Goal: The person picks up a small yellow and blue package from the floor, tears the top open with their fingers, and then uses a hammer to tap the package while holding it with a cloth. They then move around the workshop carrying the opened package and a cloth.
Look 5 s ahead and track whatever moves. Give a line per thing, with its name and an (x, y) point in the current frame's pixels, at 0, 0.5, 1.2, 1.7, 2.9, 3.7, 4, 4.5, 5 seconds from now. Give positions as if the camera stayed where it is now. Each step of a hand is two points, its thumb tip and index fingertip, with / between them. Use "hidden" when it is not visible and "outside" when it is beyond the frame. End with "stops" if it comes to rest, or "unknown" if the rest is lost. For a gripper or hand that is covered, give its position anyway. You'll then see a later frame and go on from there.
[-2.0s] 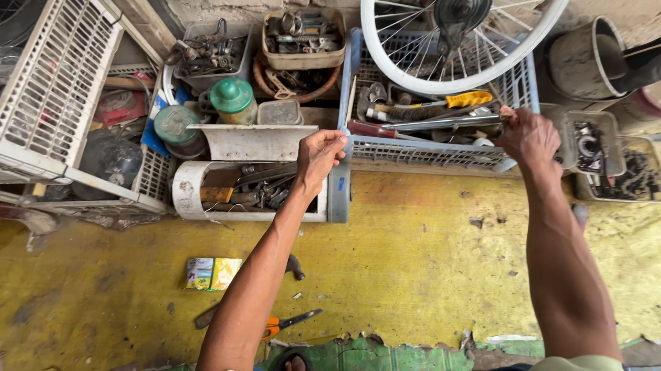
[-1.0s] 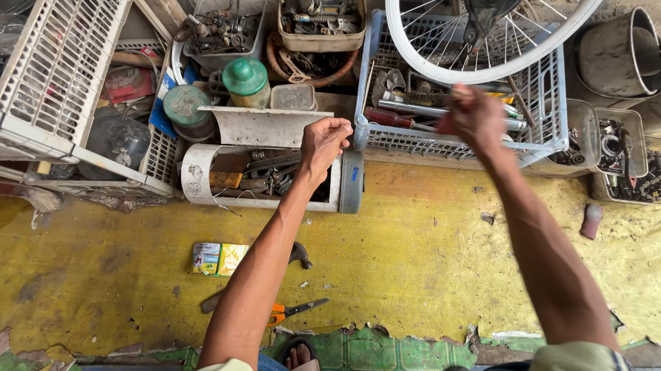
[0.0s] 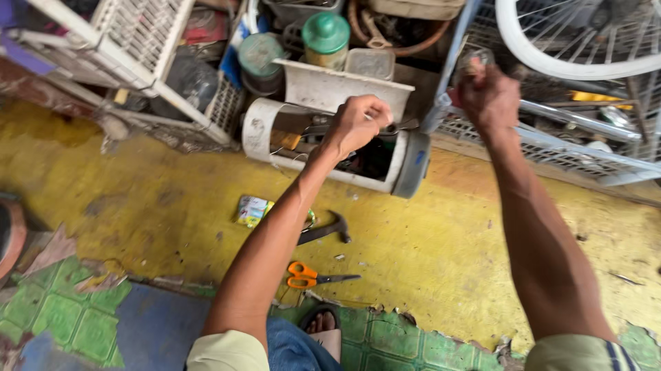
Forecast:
red cloth rag: (468, 82) (484, 128) (414, 269) (460, 143) (495, 217) (619, 130) (644, 111) (612, 139) (529, 148)
claw hammer with dark handle: (305, 236) (302, 241) (324, 239) (440, 197) (425, 132) (553, 103) stops
green curved band: (311, 217) (311, 217) (311, 217) (311, 217) (311, 217) (311, 217) (311, 217) (318, 229) (322, 225)
left hand: (386, 118)/(385, 117) (316, 232)/(323, 227) (330, 238)/(321, 233) (441, 175)/(430, 175) (360, 76)/(372, 67) (402, 125)/(396, 116) (393, 136)/(389, 126) (328, 228)/(318, 214) (332, 238)/(321, 228)
right hand: (469, 58)/(475, 79) (505, 108)/(504, 111) (395, 239)/(390, 253) (450, 135)/(447, 125) (477, 186)/(456, 180) (579, 145)/(614, 119) (603, 121)/(634, 115) (610, 114)/(610, 109) (537, 132)/(537, 127)

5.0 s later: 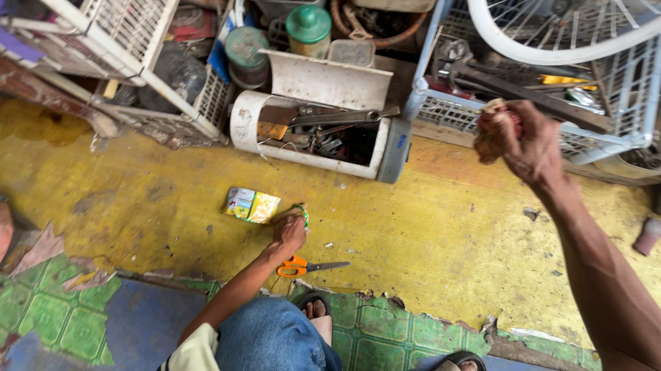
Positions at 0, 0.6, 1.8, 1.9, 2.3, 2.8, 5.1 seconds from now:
red cloth rag: (494, 130) (408, 146) (452, 153) (463, 150) (445, 156) (425, 158) hidden
green curved band: (304, 215) (399, 167) (552, 95) (550, 98) (579, 95) outside hidden
left hand: (315, 231)/(304, 220) (393, 180)/(383, 179) (456, 125)/(471, 137) (465, 135)/(472, 139) (436, 150)/(445, 148) (423, 141)/(429, 136) (282, 213)/(282, 204)
right hand: (499, 113)/(500, 111) (414, 157)/(402, 144) (464, 116)/(456, 114) (466, 116)/(459, 114) (505, 99)/(503, 96) outside (556, 120)/(556, 111)

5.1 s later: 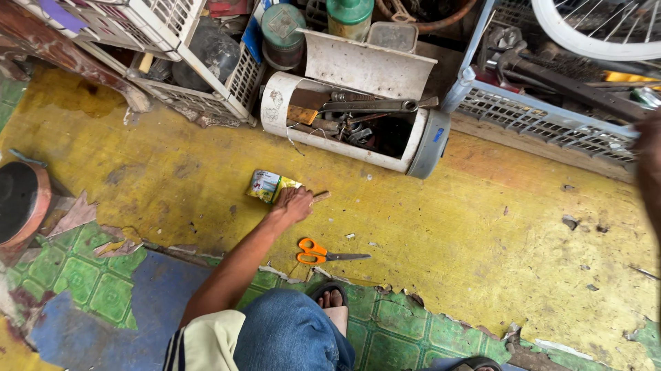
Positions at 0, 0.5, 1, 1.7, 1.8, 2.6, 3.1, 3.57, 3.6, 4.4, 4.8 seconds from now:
red cloth rag: hidden hidden hidden (382, 146) (409, 140) (436, 150) (432, 156) (415, 188) (413, 188) (399, 195) (405, 200)
small wooden-handled tool: (316, 196) (343, 138) (353, 128) stops
yellow and blue package: (273, 187) (273, 187) (278, 190) (429, 119) (455, 109) (477, 114) (471, 124) (457, 148) (454, 150) (445, 167) (449, 172)
left hand: (305, 201)/(305, 192) (321, 145)/(330, 125) (272, 177)/(278, 170) (401, 127)/(398, 127) (429, 118)/(426, 118) (453, 124)/(454, 122) (451, 129)/(450, 131) (439, 169)/(432, 172) (436, 170)/(429, 174) (423, 182)/(413, 185) (430, 186)/(421, 189)
right hand: (624, 124)/(624, 113) (537, 134)/(535, 119) (524, 141)/(522, 133) (427, 177)/(430, 159) (444, 158)/(447, 148) (494, 139)/(493, 139) (488, 137)/(483, 136) (476, 152)/(473, 153) (473, 154)/(470, 154) (466, 158)/(472, 159) (475, 152)/(483, 160)

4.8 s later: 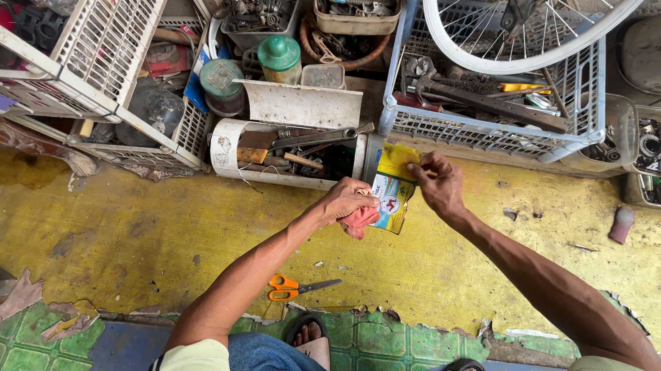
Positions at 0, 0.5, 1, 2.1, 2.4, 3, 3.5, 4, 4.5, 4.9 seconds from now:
red cloth rag: (359, 218) (356, 216) (355, 218) (354, 221) (339, 196) (356, 189) (359, 191) (371, 195) (370, 189) (373, 195)
yellow and blue package: (393, 187) (395, 184) (397, 188) (403, 196) (408, 166) (379, 151) (404, 167) (390, 160) (382, 149) (385, 156)
left hand: (378, 202)/(371, 206) (377, 201)/(366, 204) (377, 205)/(367, 206) (379, 209)/(370, 208) (358, 178)/(361, 177) (367, 167)/(365, 167) (373, 172)/(374, 170) (382, 170)/(386, 168) (378, 162)/(379, 159) (384, 168)/(385, 168)
right hand: (411, 165)/(420, 171) (413, 163)/(419, 165) (420, 160)/(416, 159) (415, 174)/(422, 169) (438, 147)/(446, 153) (435, 149)/(449, 123) (405, 178)/(405, 167) (394, 177)/(402, 164) (392, 171)/(388, 154) (395, 168)/(399, 156)

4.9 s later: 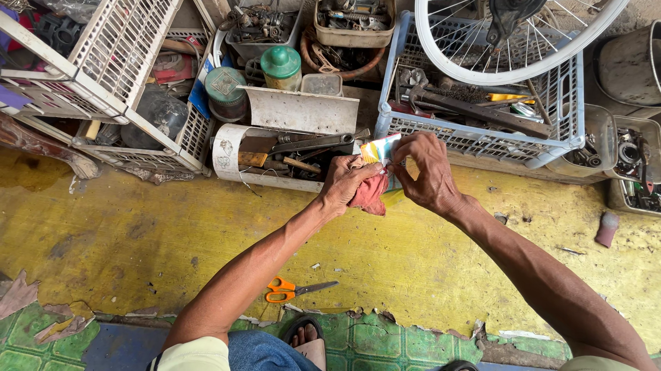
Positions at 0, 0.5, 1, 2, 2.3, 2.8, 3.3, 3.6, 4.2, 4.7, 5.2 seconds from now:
red cloth rag: (370, 193) (371, 195) (370, 197) (372, 193) (373, 196) (373, 199) (368, 194) (372, 196) (374, 202) (373, 206) (367, 196)
yellow and blue package: (381, 156) (385, 163) (388, 176) (388, 165) (390, 169) (390, 177) (388, 172) (391, 176) (393, 183) (395, 191) (390, 164)
left hand: (380, 167)/(381, 168) (380, 168)/(380, 172) (382, 172)/(382, 175) (384, 168)/(384, 172) (388, 169)/(390, 170) (386, 173)/(385, 176) (382, 169)/(377, 175) (385, 170)/(373, 179) (392, 176)/(386, 181) (391, 183)/(379, 186) (383, 169)/(382, 173)
right hand: (390, 167)/(394, 155) (390, 173)/(392, 161) (392, 177)/(393, 164) (402, 166)/(403, 154) (400, 166)/(403, 156) (399, 172)/(406, 156) (395, 178)/(394, 165) (398, 178)/(403, 167) (402, 177)/(402, 171) (402, 183)/(406, 180) (398, 186)/(399, 162)

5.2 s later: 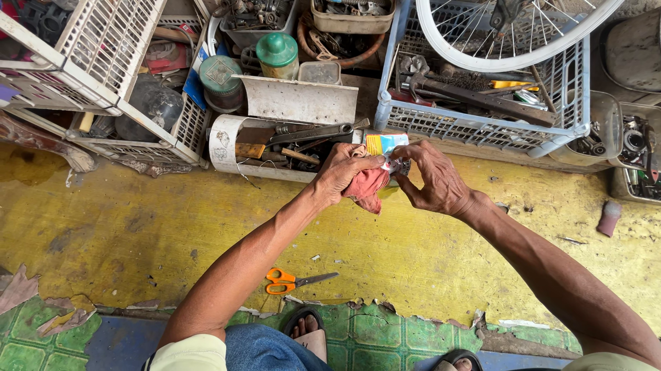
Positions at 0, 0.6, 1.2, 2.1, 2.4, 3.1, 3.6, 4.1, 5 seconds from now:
yellow and blue package: (388, 155) (389, 153) (390, 157) (392, 187) stops
left hand: (381, 160)/(380, 164) (382, 160)/(384, 161) (385, 162)/(386, 163) (390, 173)/(389, 173) stops
right hand: (397, 177)/(398, 153) (397, 175)/(397, 154) (400, 164)/(401, 147) (400, 175)/(401, 162) (403, 167)/(408, 158) (398, 173)/(401, 159) (400, 174)/(401, 165) (406, 174)/(413, 166) (399, 172)/(403, 167)

